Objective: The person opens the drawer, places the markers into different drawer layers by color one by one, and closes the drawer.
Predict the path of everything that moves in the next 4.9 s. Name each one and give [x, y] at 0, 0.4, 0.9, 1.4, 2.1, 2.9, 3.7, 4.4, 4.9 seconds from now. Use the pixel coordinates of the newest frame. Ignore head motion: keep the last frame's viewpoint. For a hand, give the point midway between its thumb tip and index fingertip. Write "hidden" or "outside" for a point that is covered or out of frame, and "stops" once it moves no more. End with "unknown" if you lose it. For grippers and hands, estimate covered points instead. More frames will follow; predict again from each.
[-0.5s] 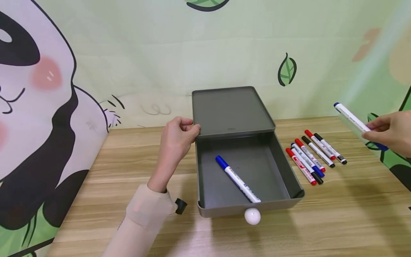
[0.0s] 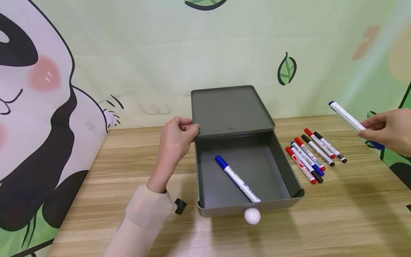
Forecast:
white marker with blue cap: hidden [348, 126] [337, 129] [325, 132] [306, 139] [282, 148] [266, 156] [258, 173] [258, 173]

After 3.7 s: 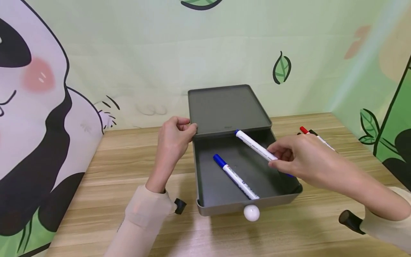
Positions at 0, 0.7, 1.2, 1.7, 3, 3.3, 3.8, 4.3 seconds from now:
white marker with blue cap: [264, 153] [256, 171] stops
right hand: [261, 159] [260, 155] [266, 151] [279, 144] [313, 132] [318, 131] [318, 134] [310, 141]

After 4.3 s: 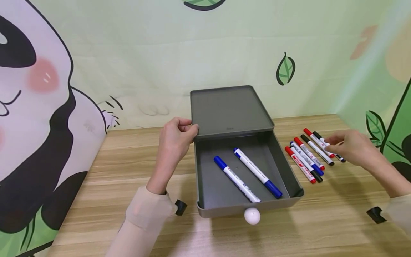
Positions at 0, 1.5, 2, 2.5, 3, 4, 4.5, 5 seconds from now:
white marker with blue cap and bold print: [307, 159] [307, 159] [308, 158] [307, 157] [307, 157] [312, 152] [316, 147] [321, 141]
right hand: [314, 143] [300, 159] [302, 161] [303, 165] [303, 165] [309, 160] [312, 152] [317, 148]

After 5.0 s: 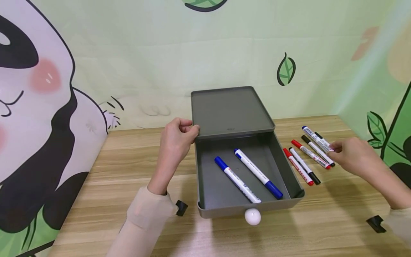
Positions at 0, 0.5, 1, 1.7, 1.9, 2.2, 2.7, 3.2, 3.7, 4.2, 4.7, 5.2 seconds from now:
white marker with blue cap and bold print: [322, 142] [325, 141] [328, 137] [335, 132] [336, 131] [336, 131] [334, 131] [329, 131] [324, 133] [317, 135] [309, 138] [301, 143]
right hand: [318, 149] [322, 147] [326, 144] [333, 141] [334, 141] [335, 141] [332, 142] [328, 144] [324, 143] [319, 146] [313, 150] [306, 156]

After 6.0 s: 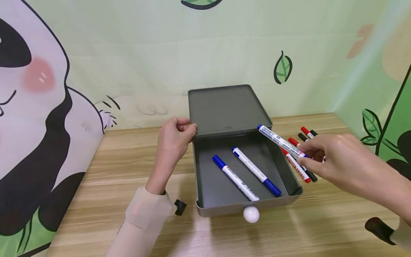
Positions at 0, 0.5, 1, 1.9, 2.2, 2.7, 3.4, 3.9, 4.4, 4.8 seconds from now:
white marker with blue cap and bold print: [285, 145] [276, 148] [267, 151] [239, 179] stops
right hand: [289, 157] [279, 159] [270, 163] [257, 165] [259, 171] [262, 190] [253, 215] [245, 215] stops

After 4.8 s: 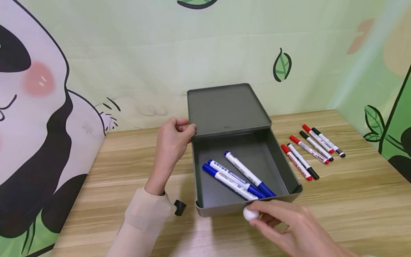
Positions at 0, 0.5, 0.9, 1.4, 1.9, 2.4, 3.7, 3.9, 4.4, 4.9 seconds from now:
gray drawer with white knob: [243, 173] [243, 173] [239, 159] [236, 151] [234, 146] [233, 142] [231, 138] stops
right hand: [243, 212] [241, 202] [236, 188] [232, 173] [230, 162] [228, 154] [229, 145] [232, 149] [228, 158] [225, 160]

